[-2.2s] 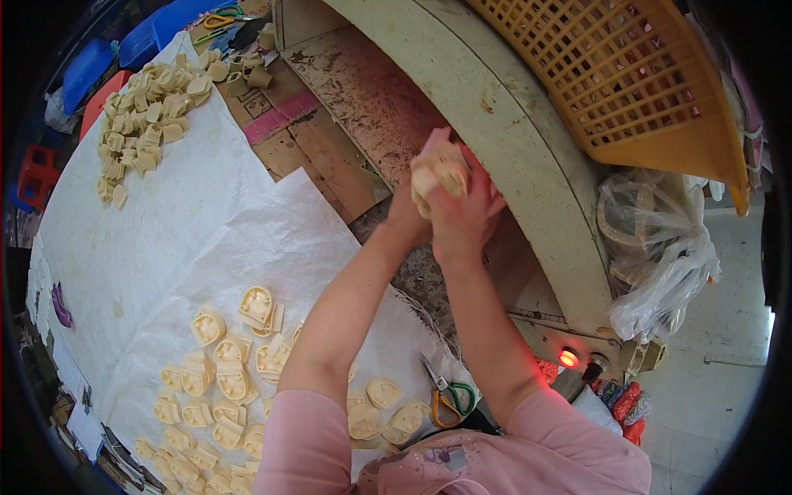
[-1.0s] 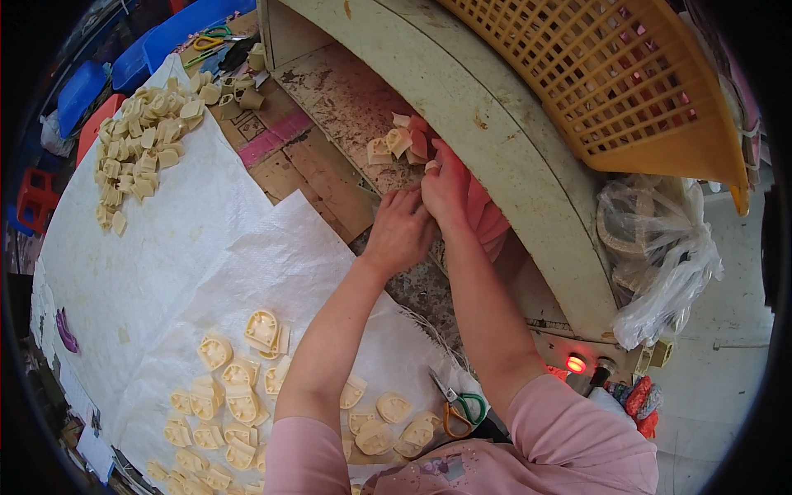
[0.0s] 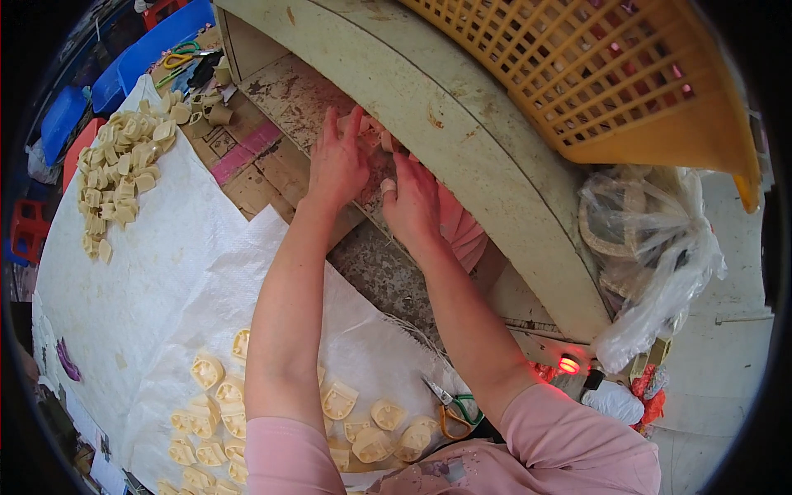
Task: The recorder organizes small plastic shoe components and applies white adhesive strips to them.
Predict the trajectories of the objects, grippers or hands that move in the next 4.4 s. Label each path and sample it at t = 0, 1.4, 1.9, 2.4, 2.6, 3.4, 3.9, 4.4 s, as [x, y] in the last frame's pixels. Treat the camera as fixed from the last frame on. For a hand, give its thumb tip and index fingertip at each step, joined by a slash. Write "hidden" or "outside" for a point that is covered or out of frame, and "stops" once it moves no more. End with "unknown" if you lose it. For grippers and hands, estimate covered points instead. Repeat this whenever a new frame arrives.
fanned pile of pinkish strips: [460, 228] [443, 210] [443, 214] [441, 212] stops
stack of long white adhesive strips: hidden hidden hidden hidden hidden [377, 471] [362, 458] [358, 463]
left hand: [358, 149]/[357, 110] [415, 200]/[422, 184] [428, 224]/[439, 207] [425, 213]/[434, 196] [402, 240]/[415, 218] outside/[370, 494] [396, 465]/[386, 461] [383, 464]/[380, 462]
right hand: [391, 188]/[401, 155] [432, 247]/[437, 219] [435, 256]/[446, 226] [424, 253]/[439, 224] [435, 284]/[443, 257] [494, 356]/[494, 326] [485, 354]/[485, 318] [482, 365]/[477, 333]

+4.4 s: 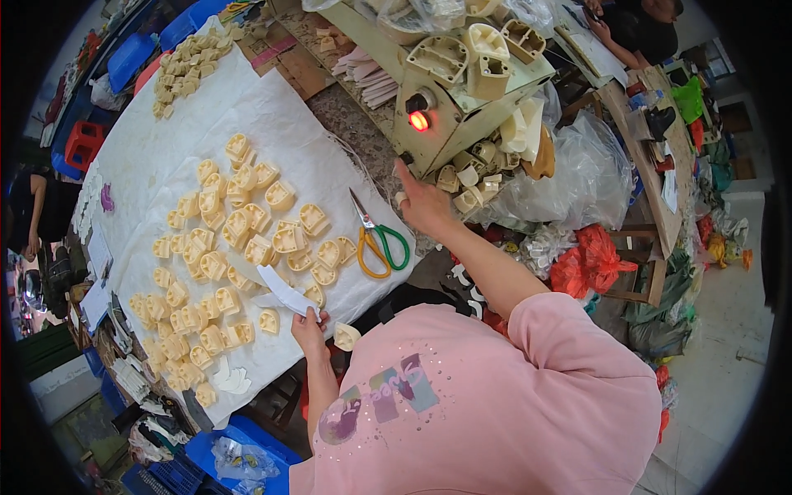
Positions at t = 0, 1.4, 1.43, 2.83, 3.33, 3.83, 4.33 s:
red plastic stool: [306, 398] [306, 398] [306, 398] [348, 423] [354, 362] [306, 369] [306, 369]
left hand: [311, 307]/[311, 307] [326, 305]/[326, 311] [328, 306]/[326, 312] [315, 369]/[313, 366] [312, 404]/[316, 402] [262, 401]/[259, 394] [257, 410]/[252, 404]
right hand: [407, 200]/[401, 162] [311, 238]/[287, 224] [303, 231]/[279, 217] [194, 200]/[183, 195] [227, 352]/[214, 347] [234, 362]/[226, 359] [267, 377]/[246, 376]

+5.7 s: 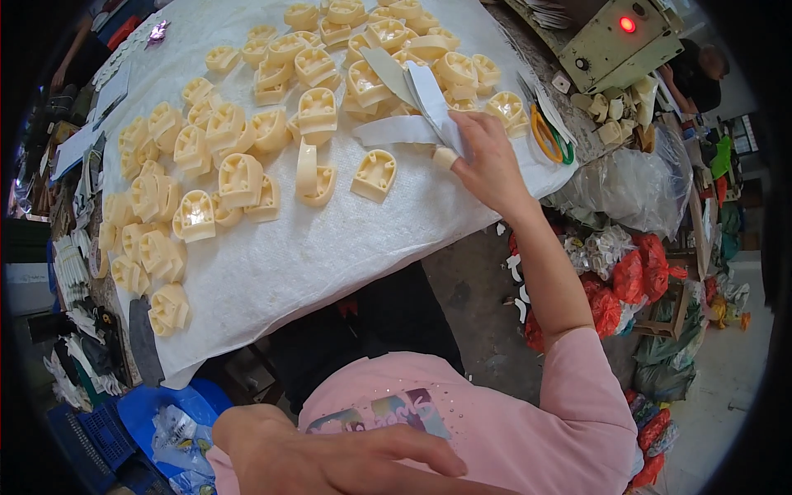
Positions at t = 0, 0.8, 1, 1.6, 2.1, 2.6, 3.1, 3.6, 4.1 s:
stack of long white adhesive strips: [434, 106] [257, 275] [244, 284] [228, 295] [239, 282] [245, 277] [247, 269] [236, 284] [228, 289]
bunch of small shiny metal ornaments: [218, 424] [218, 424] [218, 424] [218, 424] [218, 424] [236, 416] [266, 460] [258, 458] [248, 456]
left hand: outside [238, 291]/[241, 264] [236, 298]/[212, 270] [228, 333]/[207, 315] [243, 329]/[231, 316] [231, 393]/[219, 386] [252, 425]/[241, 417] [261, 432]/[258, 430] [191, 417]/[184, 411]
right hand: [459, 149]/[457, 116] [326, 278]/[291, 270] [307, 288]/[275, 283] [271, 304]/[266, 300] [270, 276]/[258, 275] [276, 272]/[258, 273] [275, 271]/[257, 266] [267, 286]/[266, 286] [264, 299]/[265, 294]

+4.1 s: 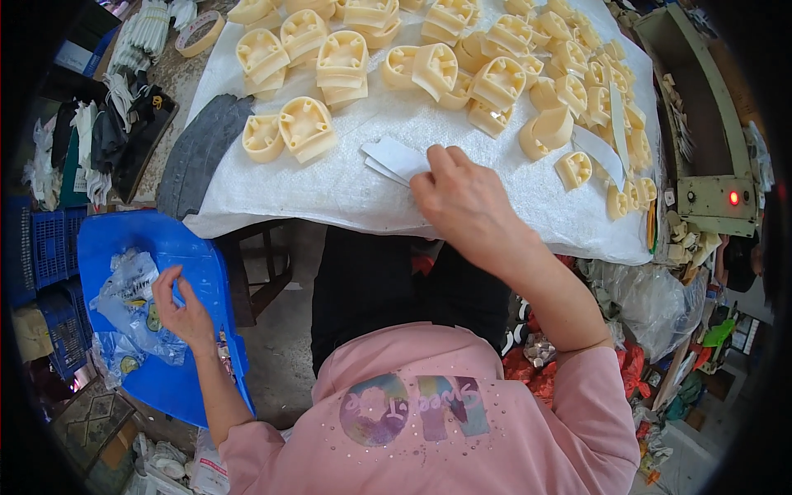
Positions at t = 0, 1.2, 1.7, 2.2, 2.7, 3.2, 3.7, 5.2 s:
stack of long white adhesive strips: [398, 162] [386, 168] [422, 177] [388, 185] [451, 202] [434, 179] stops
single white adhesive strip: hidden [423, 165] [593, 162] [451, 195] [426, 165] [399, 159] [445, 174] [447, 199]
cream plastic shoe heel: [547, 131] [547, 131] [547, 131] [547, 131] [547, 131] [547, 131] [571, 151] [530, 243]
left hand: [182, 281]/[179, 270] [418, 230]/[432, 213] [426, 229]/[451, 193] [487, 251]/[463, 196] [435, 168]/[450, 147] [386, 153]/[405, 133] [420, 166]/[449, 150] [468, 211]/[497, 187]
right hand: [431, 199]/[437, 195] [446, 186]/[442, 177] [596, 188]/[600, 176] [469, 243]/[480, 233] [478, 227]/[489, 206] [535, 188]/[545, 175] [566, 164]/[581, 147] [523, 238]/[555, 236]

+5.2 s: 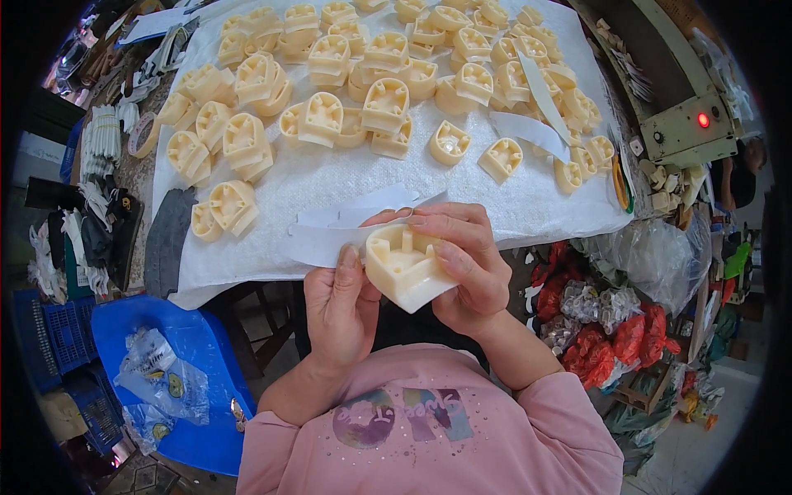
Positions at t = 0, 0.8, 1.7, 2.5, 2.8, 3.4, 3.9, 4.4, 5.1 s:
single white adhesive strip: [329, 244] [365, 237] [375, 247] [359, 255] [368, 258] [376, 269] [381, 266] [380, 260] [431, 255]
cream plastic shoe heel: [408, 265] [395, 239] [405, 237] [391, 257] [393, 256] [397, 266] [399, 273] [399, 270] [409, 286]
left hand: [345, 251]/[385, 215] [355, 239]/[378, 220] [355, 255]/[362, 222] [344, 259]/[356, 247] [363, 266]/[366, 250] [373, 281]/[376, 262] [394, 279]/[378, 280] [397, 286]/[390, 281] [396, 309]/[403, 306]
right hand: [426, 255]/[432, 251] [430, 258]/[411, 243] [434, 253]/[420, 231] [422, 272]/[412, 254] [427, 276]/[413, 261] [419, 278]/[408, 262] [422, 280]/[406, 267] [415, 283]/[406, 270] [463, 249]/[442, 238]

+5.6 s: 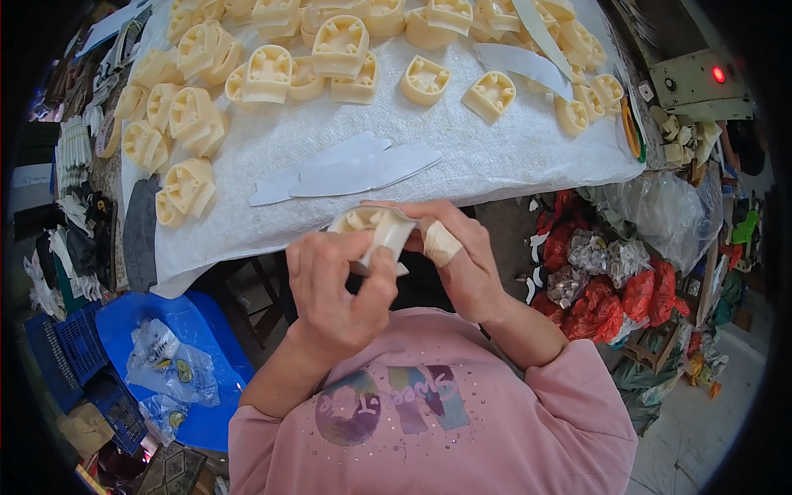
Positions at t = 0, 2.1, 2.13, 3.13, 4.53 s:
single white adhesive strip: [394, 210] [397, 227] [396, 227] [394, 209] [394, 239]
cream plastic shoe heel: [375, 235] [380, 230] [379, 231] [393, 231] [394, 258]
left hand: [381, 262]/[386, 253] [371, 240]/[358, 236] [371, 239]/[358, 235] [386, 250]/[378, 245] [335, 228]/[369, 168]
right hand: [428, 229]/[393, 205] [413, 216]/[410, 206] [415, 214]/[408, 204] [423, 235]/[396, 183] [375, 208]/[369, 219]

